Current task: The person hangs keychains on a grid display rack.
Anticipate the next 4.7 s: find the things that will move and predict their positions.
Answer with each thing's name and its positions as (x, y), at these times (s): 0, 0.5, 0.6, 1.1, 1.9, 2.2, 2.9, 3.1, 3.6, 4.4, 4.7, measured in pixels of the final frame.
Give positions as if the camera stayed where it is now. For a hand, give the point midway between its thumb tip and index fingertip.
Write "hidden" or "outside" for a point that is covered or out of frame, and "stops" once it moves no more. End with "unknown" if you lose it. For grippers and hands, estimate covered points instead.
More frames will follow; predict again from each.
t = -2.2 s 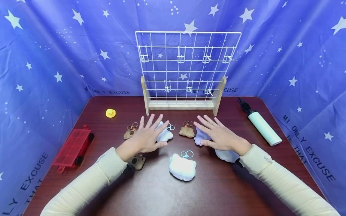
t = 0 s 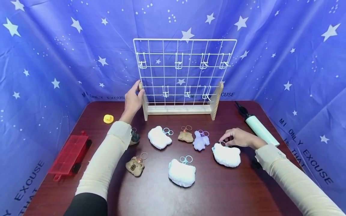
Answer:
white plush cat keychain: (227, 155) (226, 155) (226, 155) (226, 155) (226, 148) (226, 139) (228, 112) (229, 104) (224, 90) (221, 87) (220, 87)
right hand: (226, 145) (227, 144) (228, 144) (228, 139) (233, 129) (235, 124) (240, 97) (240, 86) (237, 69) (231, 66) (232, 66)

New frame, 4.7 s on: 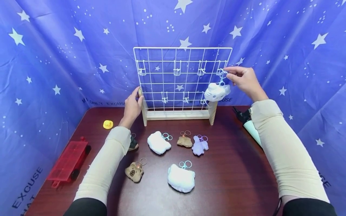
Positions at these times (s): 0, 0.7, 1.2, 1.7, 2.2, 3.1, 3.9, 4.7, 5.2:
right hand: (228, 72) (233, 83) (229, 98) (222, 112) (213, 122) (207, 137) (208, 139) (207, 135) (206, 130)

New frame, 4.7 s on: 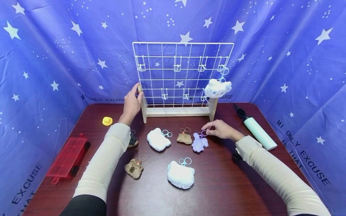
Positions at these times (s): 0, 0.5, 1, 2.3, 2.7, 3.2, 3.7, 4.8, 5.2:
purple plush bunny keychain: (200, 143) (200, 141) (202, 136) (197, 114) (198, 104) (197, 93) (200, 87) stops
right hand: (207, 132) (206, 127) (207, 123) (204, 102) (204, 90) (203, 77) (207, 69) (211, 71) (211, 79)

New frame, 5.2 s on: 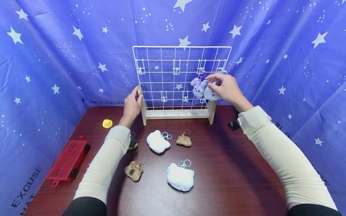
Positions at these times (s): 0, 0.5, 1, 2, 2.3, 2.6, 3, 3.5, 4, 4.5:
right hand: (210, 82) (203, 96) (196, 110) (190, 127) (190, 130) (190, 132) (190, 132) (192, 133) (191, 130) (190, 128)

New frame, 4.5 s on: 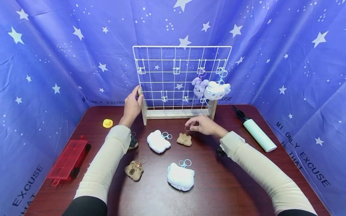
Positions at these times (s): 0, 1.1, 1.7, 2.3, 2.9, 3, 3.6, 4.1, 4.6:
brown plush capybara keychain: (184, 140) (185, 128) (184, 116) (182, 103) (181, 92) (179, 92) (178, 86) stops
right hand: (191, 128) (191, 117) (188, 102) (186, 88) (185, 75) (185, 74) (182, 70) stops

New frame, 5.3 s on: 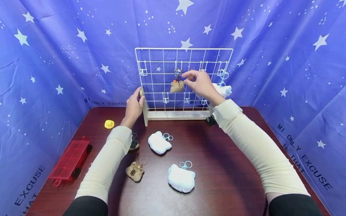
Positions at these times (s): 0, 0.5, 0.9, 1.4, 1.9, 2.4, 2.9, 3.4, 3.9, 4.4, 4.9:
right hand: (185, 79) (180, 93) (174, 106) (169, 118) (168, 129) (169, 134) (168, 135) (169, 136) (168, 133) (167, 130) (167, 127)

